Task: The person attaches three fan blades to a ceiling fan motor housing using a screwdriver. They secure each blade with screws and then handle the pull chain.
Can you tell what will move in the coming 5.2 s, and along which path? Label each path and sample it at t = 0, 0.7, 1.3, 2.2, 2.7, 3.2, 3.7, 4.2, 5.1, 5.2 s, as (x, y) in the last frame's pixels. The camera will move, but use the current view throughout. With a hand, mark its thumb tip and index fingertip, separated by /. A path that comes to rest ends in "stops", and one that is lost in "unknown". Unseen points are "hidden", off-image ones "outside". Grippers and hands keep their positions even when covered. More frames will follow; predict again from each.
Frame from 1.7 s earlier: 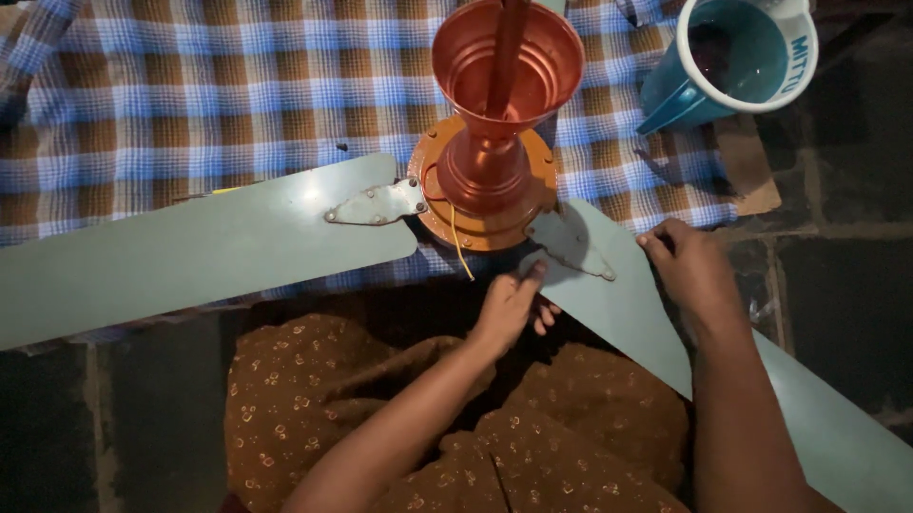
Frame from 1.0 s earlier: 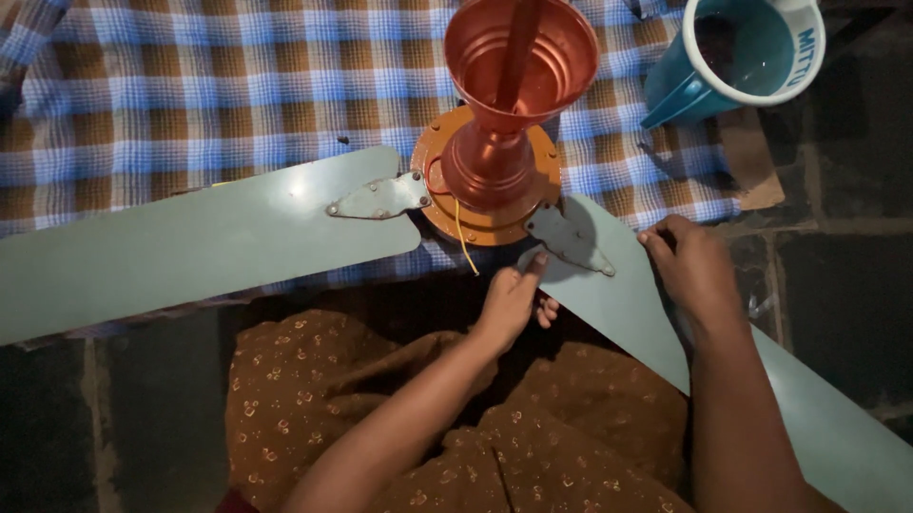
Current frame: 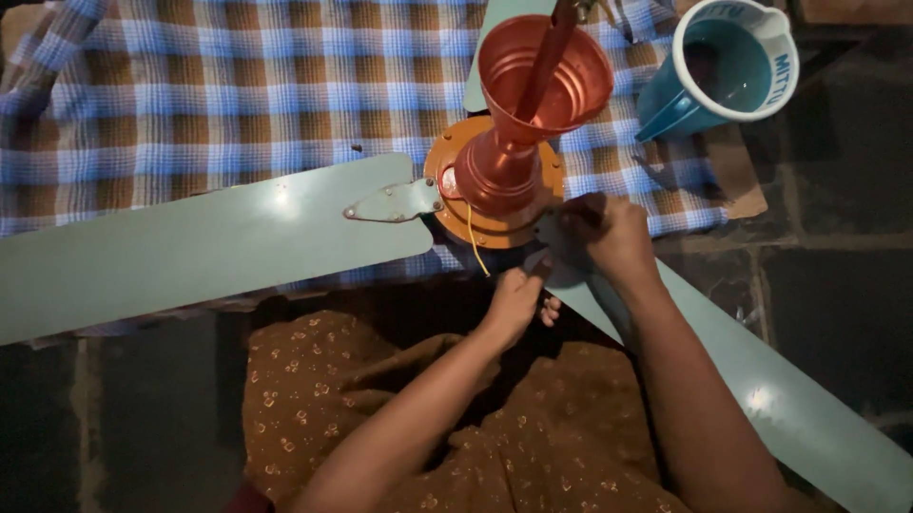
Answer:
right hand: (570, 220)/(564, 205) (554, 233)/(548, 219) (540, 243)/(521, 229) (529, 232)/(530, 221) (543, 230)/(537, 218) (541, 229)/(540, 215) (533, 235)/(528, 219) (536, 230)/(535, 218) stops

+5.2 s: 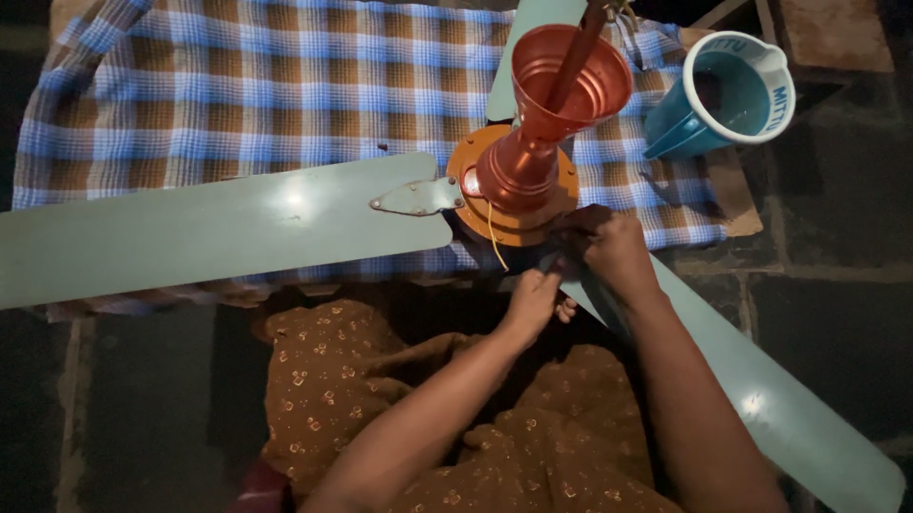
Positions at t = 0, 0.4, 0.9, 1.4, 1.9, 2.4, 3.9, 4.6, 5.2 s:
right hand: (565, 234)/(559, 222) (569, 234)/(559, 221) (564, 235)/(556, 220) (551, 234)/(541, 226) (557, 240)/(549, 221) (545, 240)/(550, 228) (551, 229)/(553, 216) (555, 234)/(555, 215) (555, 237)/(566, 226)

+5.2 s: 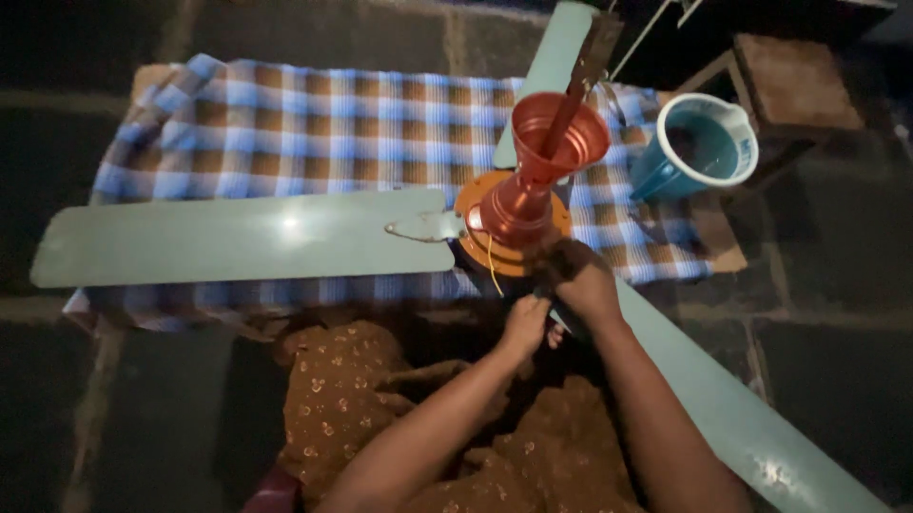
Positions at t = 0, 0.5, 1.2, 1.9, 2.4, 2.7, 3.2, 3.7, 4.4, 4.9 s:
pale green fan blade: (709, 410) (705, 403) (701, 390) (683, 363) (674, 349) (685, 359) (712, 383) (748, 411) (755, 381) (751, 365)
left hand: (548, 301)/(558, 318) (546, 298)/(556, 309) (557, 302)/(550, 332) (393, 196)/(379, 210) (396, 185)/(398, 179) (397, 182)/(397, 181) (504, 225)/(501, 223) (556, 261)/(547, 252) (543, 260)/(543, 251) (540, 259)/(538, 249)
right hand: (542, 267)/(552, 257) (550, 265)/(552, 253) (555, 264)/(555, 257) (557, 256)/(555, 249) (555, 244)/(558, 240) (560, 246)/(562, 242) (594, 240)/(596, 232) (616, 352)/(657, 281) (642, 363)/(641, 278) (645, 356)/(638, 271)

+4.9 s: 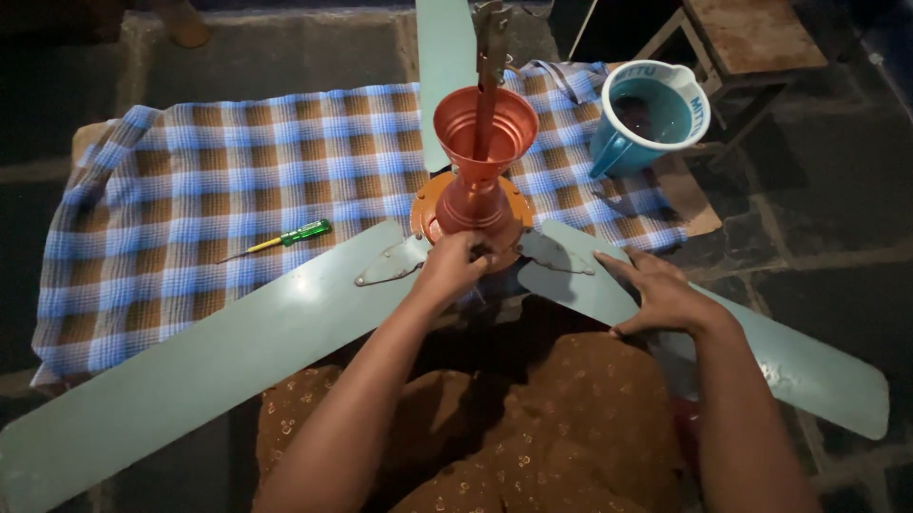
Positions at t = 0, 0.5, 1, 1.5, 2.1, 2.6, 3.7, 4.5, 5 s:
pale green fan blade: (720, 332) (716, 333) (699, 330) (694, 330) (689, 324) (677, 314) stops
small dark screw: hidden hidden (533, 266) (531, 219) hidden hidden hidden hidden hidden
left hand: (491, 258)/(488, 248) (499, 261)/(497, 251) (533, 269)/(521, 272) (519, 280)/(513, 260) (513, 293)/(517, 265) stops
right hand: (616, 339)/(596, 252) (586, 297)/(600, 232) (545, 275)/(539, 263) (545, 222)/(540, 217) (528, 230)/(530, 223) stops

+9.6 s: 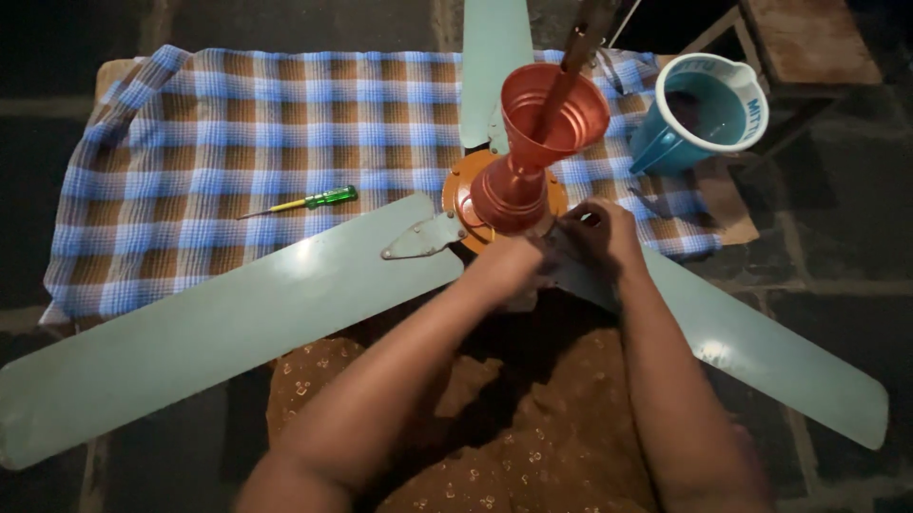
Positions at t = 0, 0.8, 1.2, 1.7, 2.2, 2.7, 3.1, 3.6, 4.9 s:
pale green fan blade: (718, 331) (753, 343) (776, 351) (775, 366) (763, 354) (742, 324) (686, 292) stops
green-handled screwdriver: (302, 202) (302, 202) (302, 202) (315, 207) (319, 197) (361, 111) (449, 162) (442, 164) (445, 173)
left hand: (547, 282)/(549, 264) (483, 260)/(463, 172) (483, 250)/(450, 182) (333, 204)/(330, 191) (317, 176)/(319, 185) (359, 122)/(356, 103) (443, 163)/(440, 141) (452, 158)/(444, 133) (446, 162)/(443, 139)
right hand: (565, 224)/(571, 218) (575, 227)/(576, 218) (577, 231)/(592, 215) (588, 252)/(598, 232) (562, 248)/(568, 233) (541, 231)/(536, 214) (452, 194)/(440, 183) (446, 192)/(444, 184) (443, 198)/(439, 185)

